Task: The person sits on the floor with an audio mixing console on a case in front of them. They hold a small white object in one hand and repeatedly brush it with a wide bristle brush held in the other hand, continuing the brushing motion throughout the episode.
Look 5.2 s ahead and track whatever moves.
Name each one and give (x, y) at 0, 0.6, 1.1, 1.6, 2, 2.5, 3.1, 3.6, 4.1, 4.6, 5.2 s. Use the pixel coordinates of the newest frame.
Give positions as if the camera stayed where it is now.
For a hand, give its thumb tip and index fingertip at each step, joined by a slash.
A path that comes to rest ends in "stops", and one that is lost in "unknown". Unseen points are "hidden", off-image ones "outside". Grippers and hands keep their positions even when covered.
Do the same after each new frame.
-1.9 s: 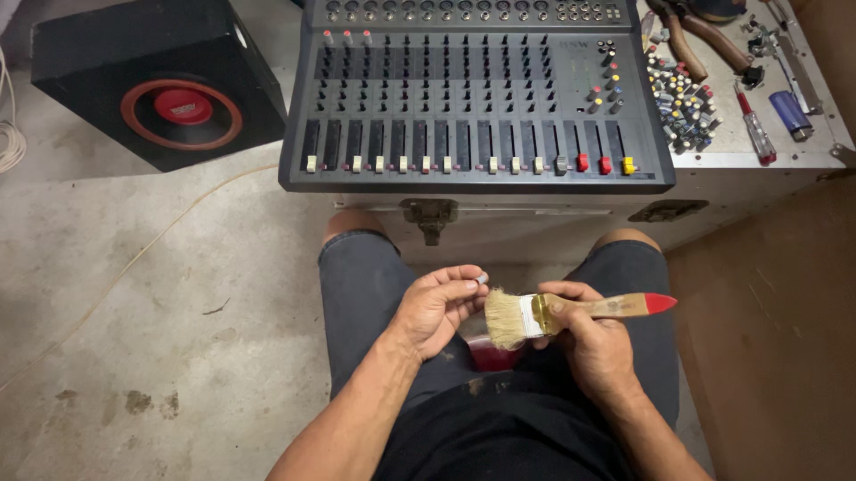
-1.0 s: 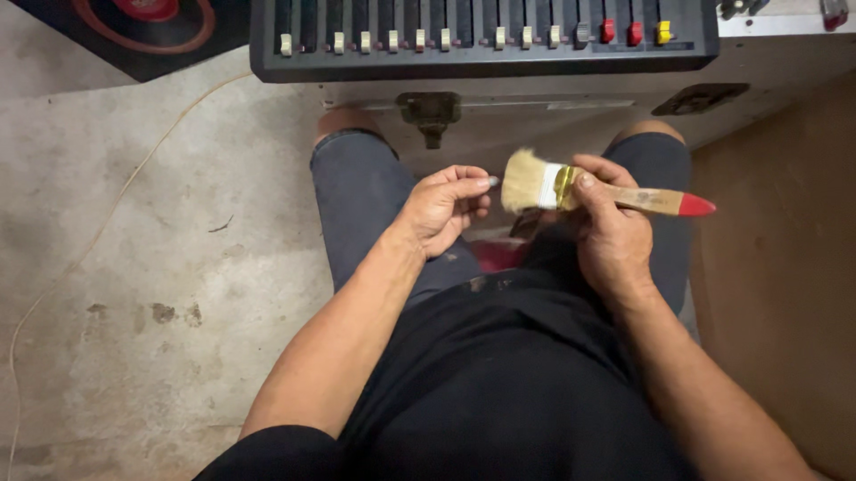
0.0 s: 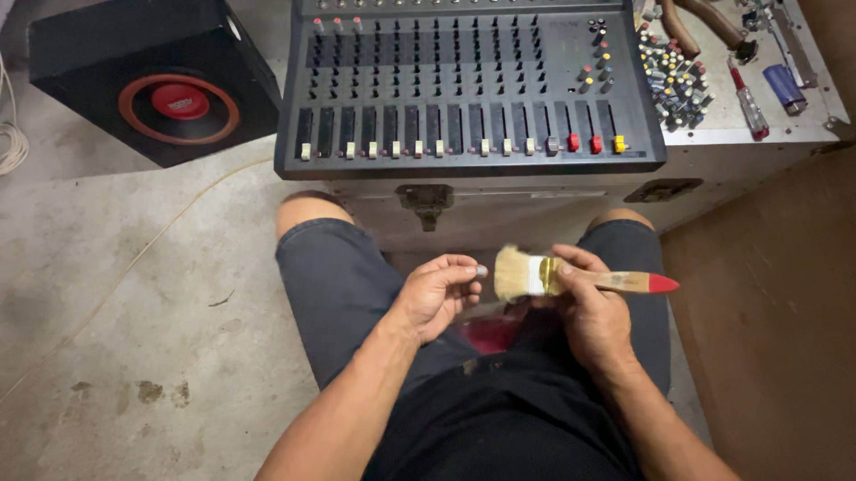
wide paintbrush with red-tipped handle: (568, 278) (547, 294) (561, 284) (573, 278) (569, 271) (571, 278) (559, 289) (565, 286) (584, 271) (587, 262) (581, 265)
right hand: (567, 267)/(556, 249) (543, 290)/(529, 270) (561, 279)/(547, 261) (579, 271)/(562, 252) (573, 267)/(562, 245) (570, 272)/(559, 252) (557, 281)/(541, 267) (563, 280)/(551, 262) (590, 264)/(579, 247) (601, 252)/(585, 235) (586, 258)/(576, 238)

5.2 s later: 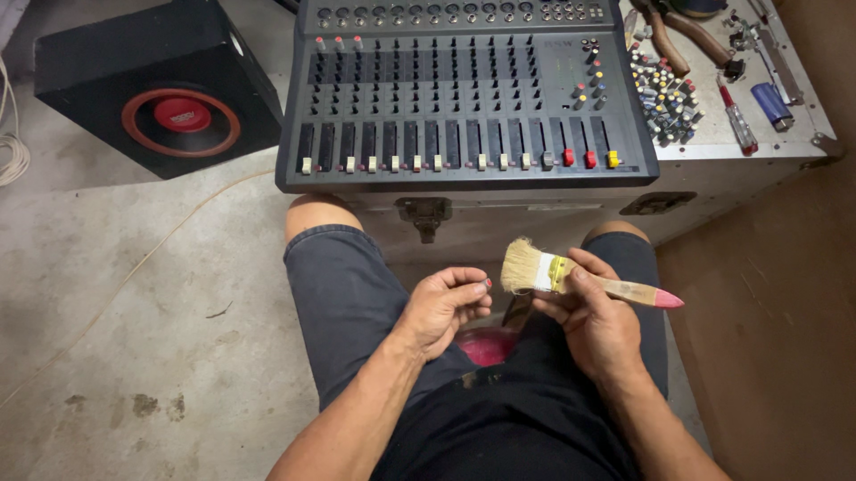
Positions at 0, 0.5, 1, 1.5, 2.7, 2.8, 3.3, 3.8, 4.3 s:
wide paintbrush with red-tipped handle: (576, 278) (556, 308) (557, 306) (562, 297) (561, 293) (565, 301) (585, 280) (667, 199) (706, 163)
small grey knob with red top: (487, 283) (479, 276) (479, 279) (475, 276) (490, 284) (486, 282) (486, 268) (539, 191) (566, 158)
left hand: (479, 287)/(482, 278) (472, 277)/(474, 274) (471, 277)/(474, 277) (467, 271)/(474, 276) (484, 285)/(484, 280) (483, 282)/(483, 278) (477, 269)/(486, 257) (526, 183)/(531, 178) (550, 154)/(547, 158)
right hand: (581, 271)/(572, 251) (546, 299)/(538, 287) (548, 295)/(541, 283) (558, 288)/(549, 276) (557, 285)/(549, 273) (566, 289)/(548, 278) (588, 269)/(578, 252) (685, 187)/(665, 164) (700, 155)/(710, 136)

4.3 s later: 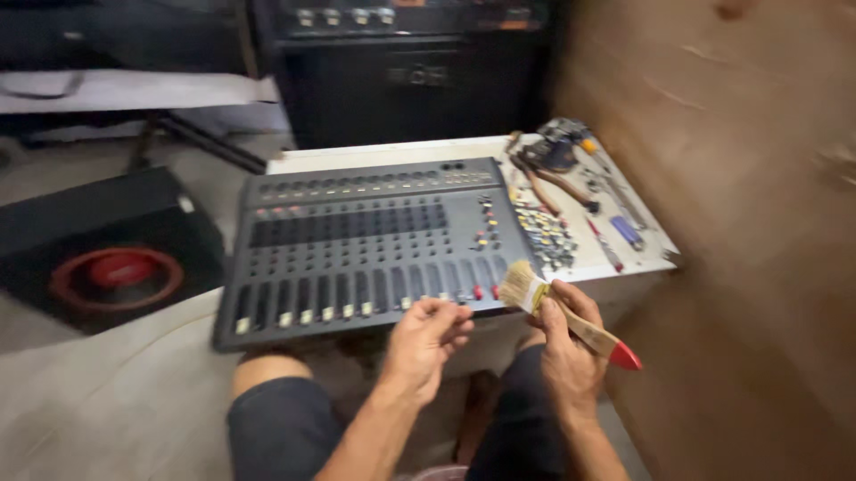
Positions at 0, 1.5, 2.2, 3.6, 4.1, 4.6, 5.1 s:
wide paintbrush with red-tipped handle: (559, 307) (668, 264) (583, 216) (323, 190) (333, 170) (409, 267) (399, 334)
small grey knob with red top: (296, 211) (296, 211) (296, 211) hidden (297, 173) (354, 279) (358, 324)
left hand: (448, 306)/(448, 308) (607, 244)/(603, 241) (514, 212)/(507, 200) (279, 195)/(282, 198) (281, 161)/(281, 158) (328, 276)/(339, 269) (327, 333)/(340, 326)
right hand: (552, 303)/(559, 285) (668, 253)/(666, 250) (581, 210)/(589, 202) (315, 186)/(322, 180) (331, 170)/(337, 159) (397, 260)/(394, 246) (385, 334)/(374, 324)

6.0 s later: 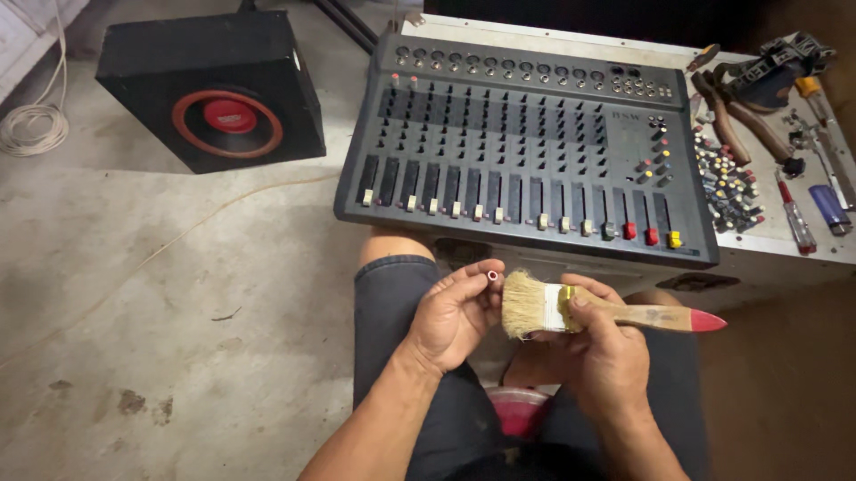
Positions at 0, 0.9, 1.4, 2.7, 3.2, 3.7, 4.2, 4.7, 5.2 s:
wide paintbrush with red-tipped handle: (591, 310) (582, 315) (622, 304) (587, 312) (589, 312) (611, 302) (597, 303) (594, 300) (613, 303)
small grey knob with red top: (492, 277) (507, 282) (504, 282) hidden hidden (517, 294) stops
left hand: (479, 277)/(495, 266) (495, 284)/(508, 274) (488, 283)/(502, 272) (504, 292)/(513, 291) (501, 290)/(512, 287) (500, 291)/(509, 286) (501, 288)/(512, 283) (508, 296)/(521, 293) (504, 293)/(517, 286)
right hand: (579, 298)/(567, 280) (571, 300)/(557, 286) (621, 289)/(608, 268) (574, 297)/(564, 285) (578, 297)/(566, 284) (608, 287)/(599, 269) (591, 290)/(585, 273) (596, 291)/(585, 272) (609, 293)/(602, 277)

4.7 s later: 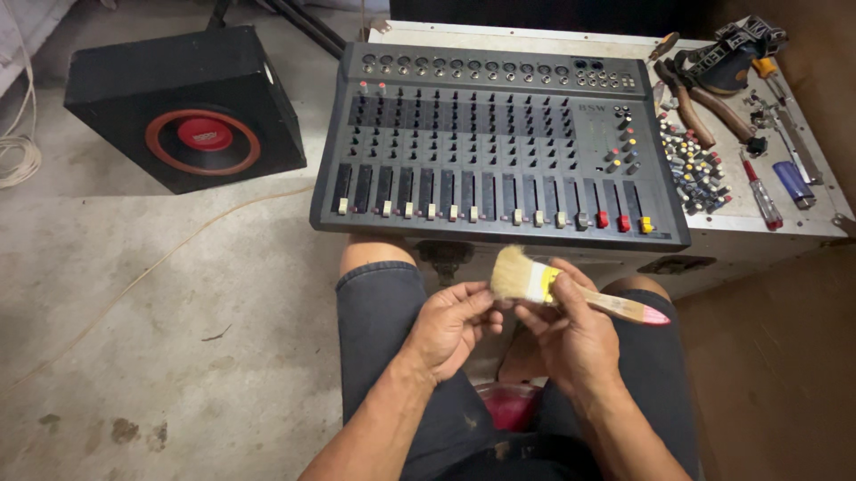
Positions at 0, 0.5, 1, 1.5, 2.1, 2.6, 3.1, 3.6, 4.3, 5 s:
wide paintbrush with red-tipped handle: (566, 290) (583, 291) (578, 305) (581, 303) (552, 316) (554, 320) (567, 312) (569, 294) (556, 303) (573, 293)
left hand: (483, 292)/(496, 289) (480, 290)/(492, 282) (471, 287)/(477, 281) (467, 289)/(475, 280) (467, 286)/(475, 281) (465, 286)/(473, 285) (464, 283)/(469, 280) (470, 290)/(478, 283) (471, 287)/(475, 282) (467, 286)/(474, 276)
right hand: (567, 282)/(557, 263) (579, 282)/(572, 267) (568, 295)/(557, 284) (571, 288)/(561, 275) (535, 303)/(529, 293) (537, 307)/(532, 299) (554, 302)/(548, 291) (568, 282)/(563, 265) (546, 289)/(543, 275) (575, 288)/(563, 266)

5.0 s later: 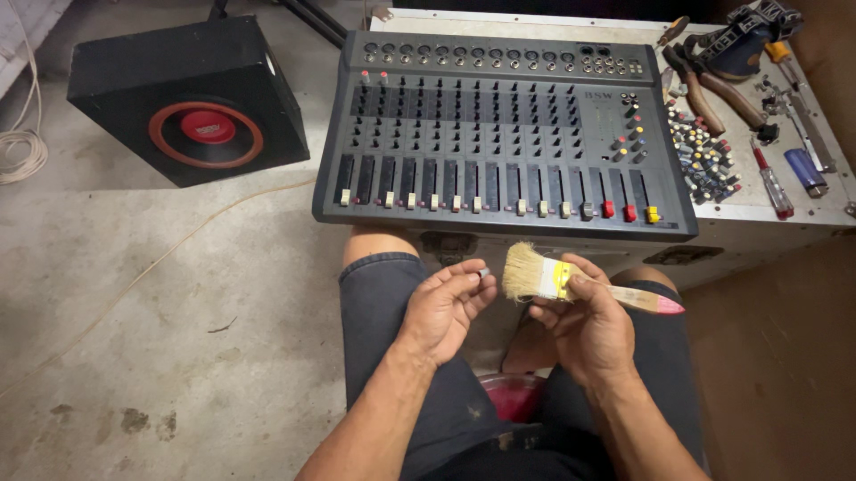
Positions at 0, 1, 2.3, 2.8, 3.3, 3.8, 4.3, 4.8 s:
wide paintbrush with red-tipped handle: (578, 283) (569, 296) (574, 284) (574, 289) (576, 295) (578, 287) (570, 282) (544, 309)
small grey knob with red top: (484, 273) (486, 274) (489, 275) (487, 276) (487, 275) (484, 273) (506, 290) (488, 274)
left hand: (470, 277)/(478, 267) (473, 277)/(478, 274) (474, 277)/(477, 270) (472, 277)/(475, 271) (471, 277)/(473, 272) (472, 277)/(475, 267) (489, 290)/(491, 281) (472, 276)/(477, 273)
right hand: (580, 278)/(568, 256) (565, 293)/(552, 269) (576, 278)/(567, 257) (571, 279)/(561, 262) (576, 285)/(559, 269) (575, 276)/(561, 254) (573, 274)/(559, 258) (534, 300)/(522, 287)

